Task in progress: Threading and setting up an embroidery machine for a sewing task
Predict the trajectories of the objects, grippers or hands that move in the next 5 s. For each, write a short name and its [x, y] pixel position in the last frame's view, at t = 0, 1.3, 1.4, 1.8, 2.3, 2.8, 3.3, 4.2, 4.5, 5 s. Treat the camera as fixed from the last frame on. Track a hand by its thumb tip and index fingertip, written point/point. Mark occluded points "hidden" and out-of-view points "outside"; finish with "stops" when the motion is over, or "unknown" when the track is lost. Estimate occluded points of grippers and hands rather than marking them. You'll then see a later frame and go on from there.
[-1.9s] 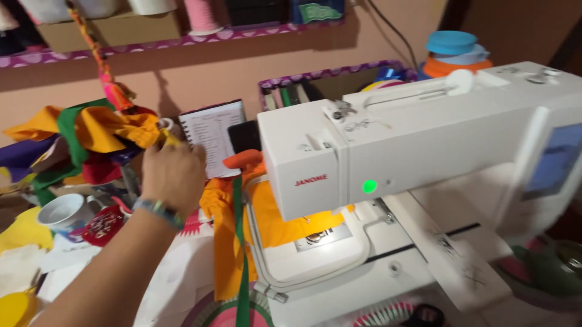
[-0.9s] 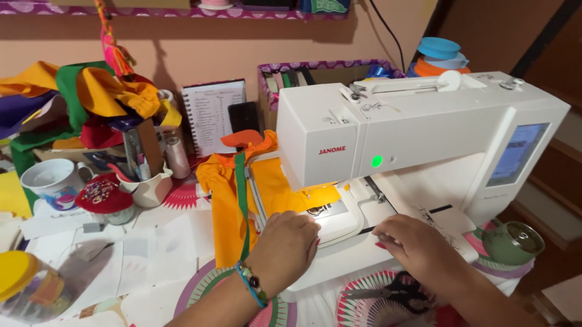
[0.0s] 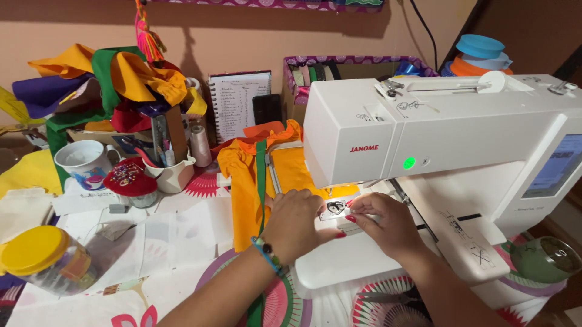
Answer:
small white thread bobbin: [348, 209] hidden hidden [336, 207] stops
left hand: [340, 235]/[321, 215] [317, 200]/[313, 214] [317, 201]/[314, 213] [312, 201]/[308, 211] [329, 212]/[321, 224] [333, 223]/[330, 233] [303, 210]/[303, 214] [308, 212]/[297, 213] [337, 234]/[321, 236] [333, 223]/[333, 231]
right hand: [353, 216]/[353, 208] [340, 211]/[333, 206] [341, 212]/[335, 205] [352, 209]/[343, 206] [370, 222]/[350, 207] [370, 224]/[356, 213] [367, 225]/[354, 217] [362, 237]/[354, 227] [366, 244]/[358, 232] [383, 251]/[375, 239]

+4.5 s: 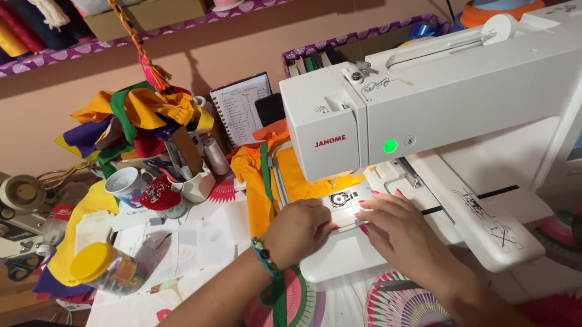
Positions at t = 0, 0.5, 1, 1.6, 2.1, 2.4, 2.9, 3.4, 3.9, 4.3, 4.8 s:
embroidery hoop with orange fabric: [323, 187] [323, 187] [323, 187] [323, 187] [323, 187] [323, 187] [324, 183] [337, 187] [344, 193] stops
left hand: [336, 223]/[321, 226] [332, 212]/[332, 220] [353, 222]/[352, 229] [344, 242]/[339, 253] [396, 310]/[395, 299] unknown
right hand: [370, 230]/[359, 219] [388, 235]/[379, 223] [392, 242]/[381, 229] [361, 228]/[350, 220] [393, 231]/[379, 217] [392, 230]/[377, 212] [353, 223]/[349, 215] [372, 238]/[365, 226] [426, 197]/[400, 162] [423, 189]/[414, 167] [430, 243]/[404, 211]

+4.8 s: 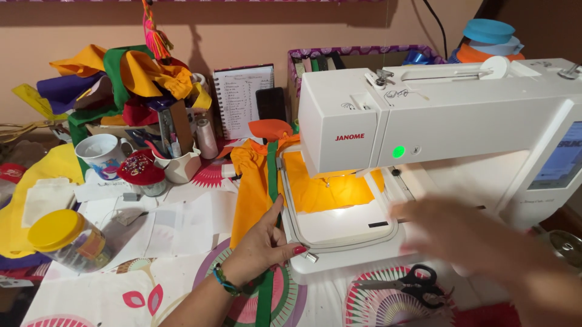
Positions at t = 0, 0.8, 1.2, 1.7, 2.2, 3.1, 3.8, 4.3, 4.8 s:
left hand: [299, 249]/[278, 197] [276, 213]/[277, 195] [293, 202]/[298, 194] [276, 207]/[279, 195] [279, 209]/[283, 199] [307, 177]/[306, 166] [315, 167]/[319, 155] [309, 166]/[306, 167] [316, 166]/[313, 165]
right hand: [414, 253]/[394, 221] outside [425, 209]/[428, 218] [378, 36]/[376, 51] [385, 12]/[382, 31] [391, 5]/[385, 21] [391, 6]/[386, 23] [387, 11]/[380, 28] [387, 14]/[381, 30]

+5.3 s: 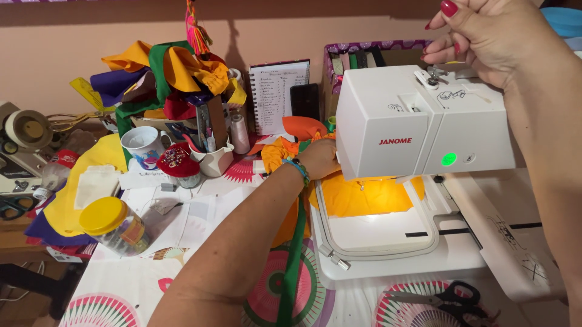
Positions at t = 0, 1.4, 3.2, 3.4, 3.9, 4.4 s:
embroidery hoop with orange fabric: [373, 204] [375, 203] [392, 207] stops
left hand: [352, 164]/[354, 156] [336, 196]/[336, 188] [327, 132]/[331, 140] [341, 108]/[368, 120] [343, 101]/[384, 123] [334, 120]/[343, 131]
right hand: [440, 5]/[432, 24] outside/[440, 9] [476, 171]/[489, 104] [469, 163]/[493, 89] [467, 157]/[490, 96] [469, 157]/[498, 94]

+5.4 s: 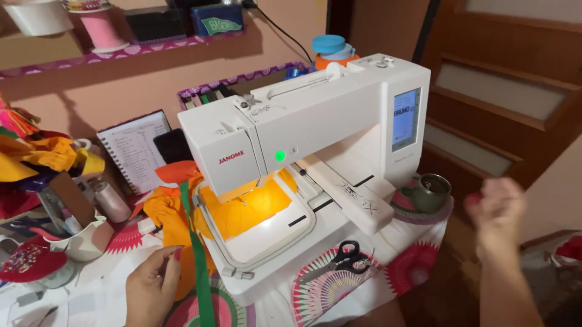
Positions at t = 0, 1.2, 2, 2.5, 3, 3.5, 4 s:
green mate cup with metal rim: [430, 193] [353, 269] [335, 280] [319, 291] [322, 291] [326, 290] [328, 294]
right hand: [473, 206]/[505, 182] [359, 276]/[351, 267] [325, 300]/[319, 285] [332, 298]/[322, 284] [327, 293]/[328, 279] [330, 293]/[329, 279] [338, 300]/[328, 283]

